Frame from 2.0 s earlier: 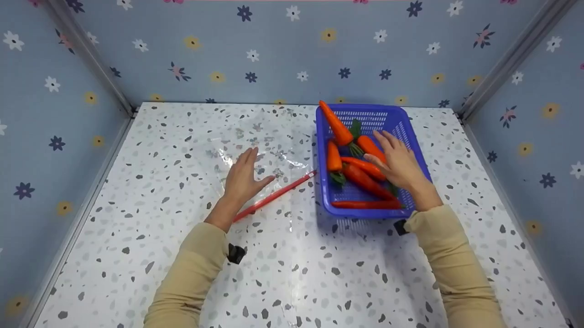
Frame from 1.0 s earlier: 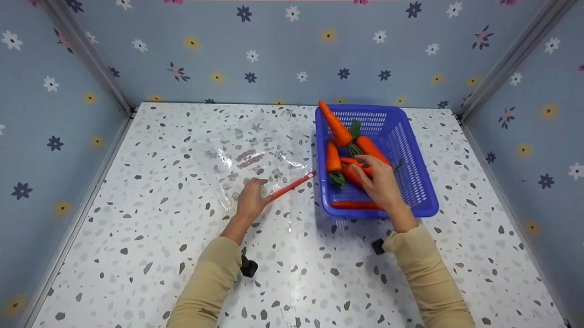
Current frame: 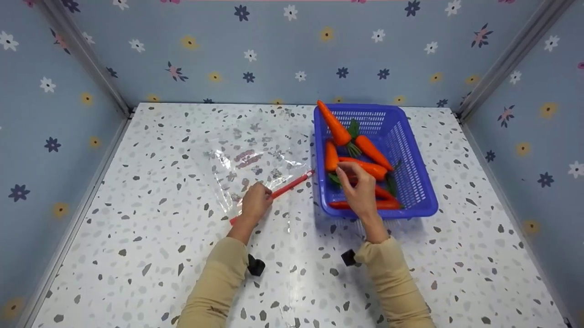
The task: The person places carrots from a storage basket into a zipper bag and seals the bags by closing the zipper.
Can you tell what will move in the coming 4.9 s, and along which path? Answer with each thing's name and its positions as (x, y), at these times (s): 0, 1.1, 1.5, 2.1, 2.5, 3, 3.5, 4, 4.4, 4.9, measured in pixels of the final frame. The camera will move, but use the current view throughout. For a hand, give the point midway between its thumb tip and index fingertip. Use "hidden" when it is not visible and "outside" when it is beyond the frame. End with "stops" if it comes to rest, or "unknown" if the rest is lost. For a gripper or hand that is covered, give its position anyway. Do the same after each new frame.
clear zipper bag with red seal: (255, 162) (263, 167) (271, 169) (279, 176) (283, 180) stops
left hand: (265, 191) (280, 176) (291, 172) (286, 167) (277, 158) (273, 160) stops
right hand: (331, 163) (309, 165) (305, 164) (307, 174) (312, 176) (313, 180) (330, 184) (349, 184) (358, 186) (365, 191)

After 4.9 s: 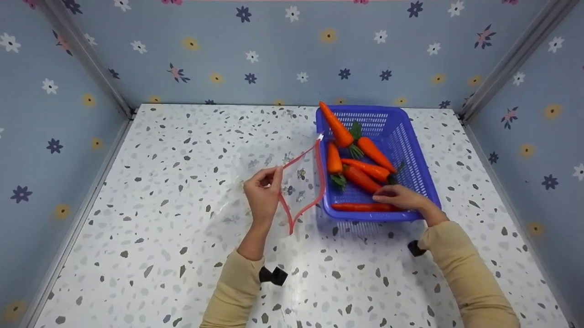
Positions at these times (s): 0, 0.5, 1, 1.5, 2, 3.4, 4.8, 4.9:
clear zipper bag with red seal: (284, 183) (283, 183) (283, 182) (284, 181) (284, 182) (291, 175) stops
long slender carrot: (367, 207) (368, 207) (369, 207) (372, 194) (368, 191) (331, 189) (261, 197) (260, 197)
right hand: (367, 193) (368, 198) (369, 202) (372, 191) (373, 188) (325, 178) (345, 123) (345, 121)

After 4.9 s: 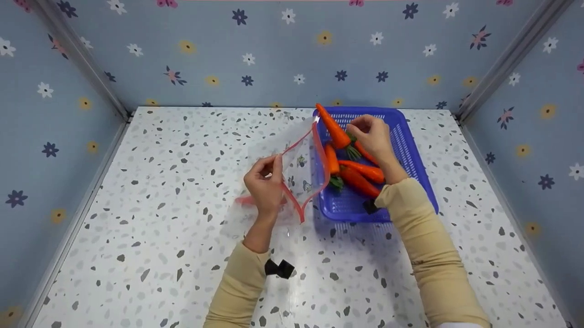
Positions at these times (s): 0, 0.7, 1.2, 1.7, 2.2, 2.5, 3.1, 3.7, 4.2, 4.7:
large thick carrot: (334, 128) (334, 128) (333, 127) (333, 128) (332, 127) (334, 122) (341, 104) (340, 109) (340, 146) (333, 175)
right hand: (341, 122) (339, 125) (337, 134) (333, 138) (333, 137) (334, 132) (341, 117) (346, 123) (349, 155) (347, 182)

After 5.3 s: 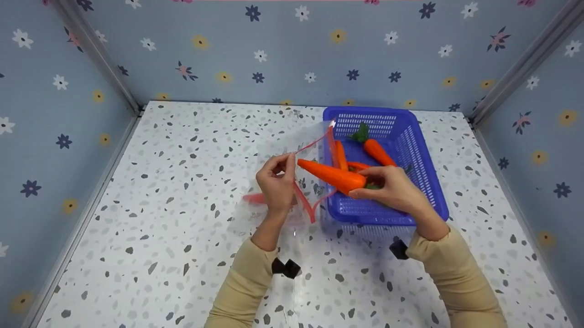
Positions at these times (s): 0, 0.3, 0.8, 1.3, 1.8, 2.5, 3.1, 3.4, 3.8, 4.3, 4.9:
large thick carrot: (335, 177) (323, 177) (309, 179) (292, 208) stops
slim carrot with green leaf: (361, 166) (361, 166) (361, 166) (361, 166) (361, 166) (361, 166) (361, 166) (375, 171) (374, 174) (373, 173) (372, 165)
right hand: (345, 182) (334, 176) (318, 166) (329, 147) (345, 122) (362, 126) (372, 149) (374, 158) (376, 169) (376, 173) (372, 163)

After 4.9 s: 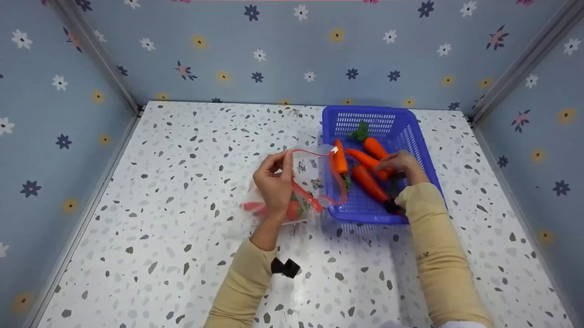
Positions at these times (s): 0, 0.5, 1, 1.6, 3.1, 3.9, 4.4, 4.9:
slim carrot with green leaf: (370, 162) (366, 153) (367, 151) (360, 170) (311, 172) (263, 198) hidden hidden
right hand: (372, 162) (370, 152) (371, 151) (366, 170) (315, 162) (332, 141) (348, 115) (352, 117)

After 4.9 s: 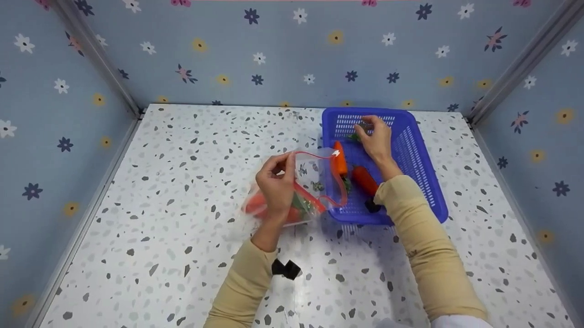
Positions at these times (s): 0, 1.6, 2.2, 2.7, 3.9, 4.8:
short carrot with leafy top: hidden (375, 151) (374, 153) (372, 144) (364, 126) (356, 178)
right hand: (352, 118) (370, 146) (366, 150) (365, 142) (356, 124) (347, 175)

